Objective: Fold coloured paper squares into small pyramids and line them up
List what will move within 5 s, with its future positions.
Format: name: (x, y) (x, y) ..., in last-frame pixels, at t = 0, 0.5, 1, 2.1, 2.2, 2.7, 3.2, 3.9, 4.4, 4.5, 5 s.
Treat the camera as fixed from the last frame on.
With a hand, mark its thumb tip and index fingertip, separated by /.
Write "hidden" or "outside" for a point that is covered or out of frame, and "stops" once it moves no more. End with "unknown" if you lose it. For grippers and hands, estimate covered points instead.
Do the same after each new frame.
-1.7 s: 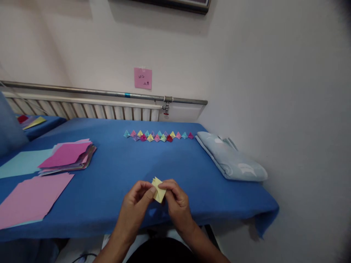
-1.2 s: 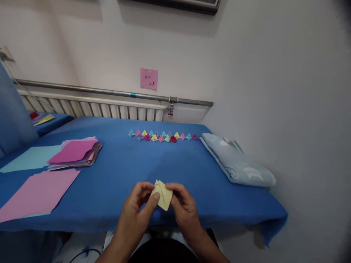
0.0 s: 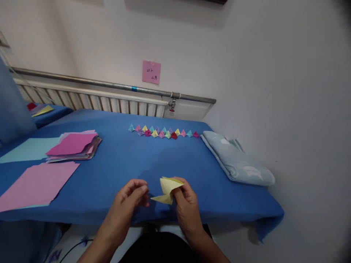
yellow folded paper: (169, 189) (164, 189) (163, 194) (156, 207) (156, 207) (158, 209) (156, 212) (157, 214) (158, 213) (159, 214) (161, 216)
left hand: (148, 184)/(148, 186) (161, 196)/(160, 195) (153, 203)/(163, 194) (151, 201)/(150, 196) (150, 201)/(149, 195) (152, 207)/(152, 193) (151, 208)/(154, 209) (153, 206)/(154, 210) (155, 205)/(156, 211) (155, 205)/(156, 211) (159, 206)/(158, 216)
right hand: (171, 183)/(169, 181) (167, 191)/(164, 185) (170, 192)/(163, 188) (170, 224)/(160, 209) (170, 226)/(162, 209) (168, 205)/(164, 208) (163, 211)/(160, 210) (162, 205)/(160, 208) (164, 201)/(162, 209) (164, 201)/(162, 208) (166, 201)/(163, 205)

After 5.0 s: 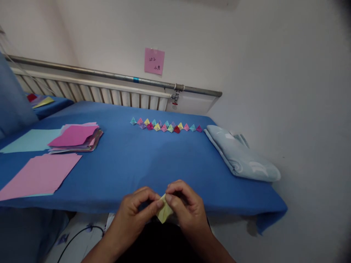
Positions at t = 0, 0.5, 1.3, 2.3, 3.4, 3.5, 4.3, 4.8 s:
yellow folded paper: (164, 210) (165, 210) (167, 213) (160, 214) (156, 199) stops
left hand: (162, 200)/(161, 209) (162, 201)/(162, 209) (164, 202)/(162, 210) (160, 195)/(156, 206) (154, 186)/(152, 197) (153, 184)/(152, 196) (160, 195)/(159, 200) (154, 188)/(150, 200)
right hand: (169, 195)/(167, 199) (169, 193)/(168, 198) (168, 190)/(169, 195) (164, 198)/(168, 209) (155, 203)/(154, 211) (155, 202)/(155, 210) (155, 204)/(155, 213) (154, 205)/(155, 215)

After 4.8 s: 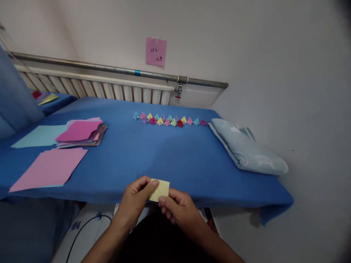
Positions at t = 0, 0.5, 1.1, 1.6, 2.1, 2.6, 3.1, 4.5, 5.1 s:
yellow folded paper: (160, 190) (162, 190) (160, 184) stops
left hand: (158, 180)/(155, 192) (162, 190)/(154, 203) (155, 180)/(156, 181) (156, 183)/(157, 186) (154, 189)/(158, 186) (154, 185)/(158, 185) (153, 184)/(155, 184) (153, 186)/(158, 187) (155, 179)/(158, 175)
right hand: (159, 196)/(160, 205) (164, 187)/(166, 197) (164, 182)/(161, 179) (166, 183)/(160, 184) (163, 189)/(158, 185) (166, 185)/(160, 184) (166, 181)/(163, 184) (165, 185)/(161, 185) (165, 178)/(164, 181)

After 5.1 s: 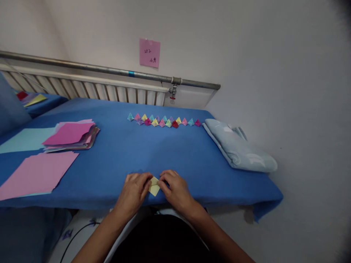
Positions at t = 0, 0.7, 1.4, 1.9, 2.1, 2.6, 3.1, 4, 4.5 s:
yellow folded paper: (154, 186) (154, 185) (153, 186) (155, 186) (154, 187) (152, 185) (152, 188) (157, 174) (155, 179)
left hand: (150, 181)/(153, 178) (148, 180)/(151, 166) (149, 182)/(156, 178) (149, 183)/(156, 180) (149, 183)/(155, 179) (133, 197)/(146, 187) (154, 179)/(160, 177) (155, 177)/(149, 178) (150, 179)/(154, 181)
right hand: (160, 180)/(159, 183) (160, 178)/(160, 182) (158, 177)/(160, 181) (163, 178)/(160, 178) (158, 190)/(152, 185) (159, 194)/(153, 185) (158, 194)/(155, 185) (157, 177)/(154, 179) (160, 180)/(154, 177)

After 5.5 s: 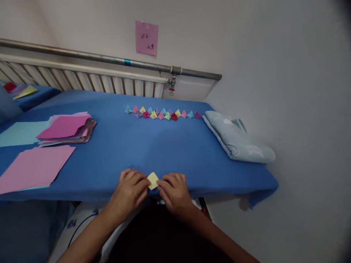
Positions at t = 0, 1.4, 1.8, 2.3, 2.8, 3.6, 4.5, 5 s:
left hand: (147, 185)/(152, 184) (146, 183)/(150, 185) (147, 183)/(152, 186) (145, 184)/(156, 182) (145, 184)/(158, 180) (145, 182)/(161, 174) (148, 184)/(157, 182) (152, 179)/(157, 175)
right hand: (160, 186)/(155, 183) (160, 186)/(158, 178) (160, 187)/(154, 183) (163, 191)/(154, 182) (164, 193)/(153, 182) (162, 192)/(152, 184) (163, 182)/(159, 184) (160, 178)/(160, 182)

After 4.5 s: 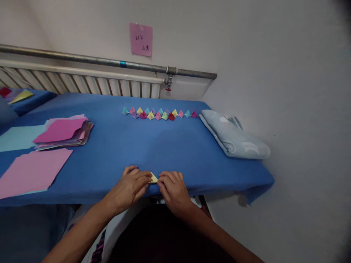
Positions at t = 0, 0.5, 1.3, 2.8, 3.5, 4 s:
left hand: (146, 183)/(154, 182) (149, 179)/(155, 175) (149, 174)/(152, 168) (150, 175)/(153, 169) (137, 174)/(141, 174) (135, 188)/(148, 180)
right hand: (160, 181)/(157, 183) (158, 178)/(158, 181) (158, 178)/(159, 182) (157, 174)/(154, 175) (154, 175)/(151, 176) (151, 178)/(151, 177)

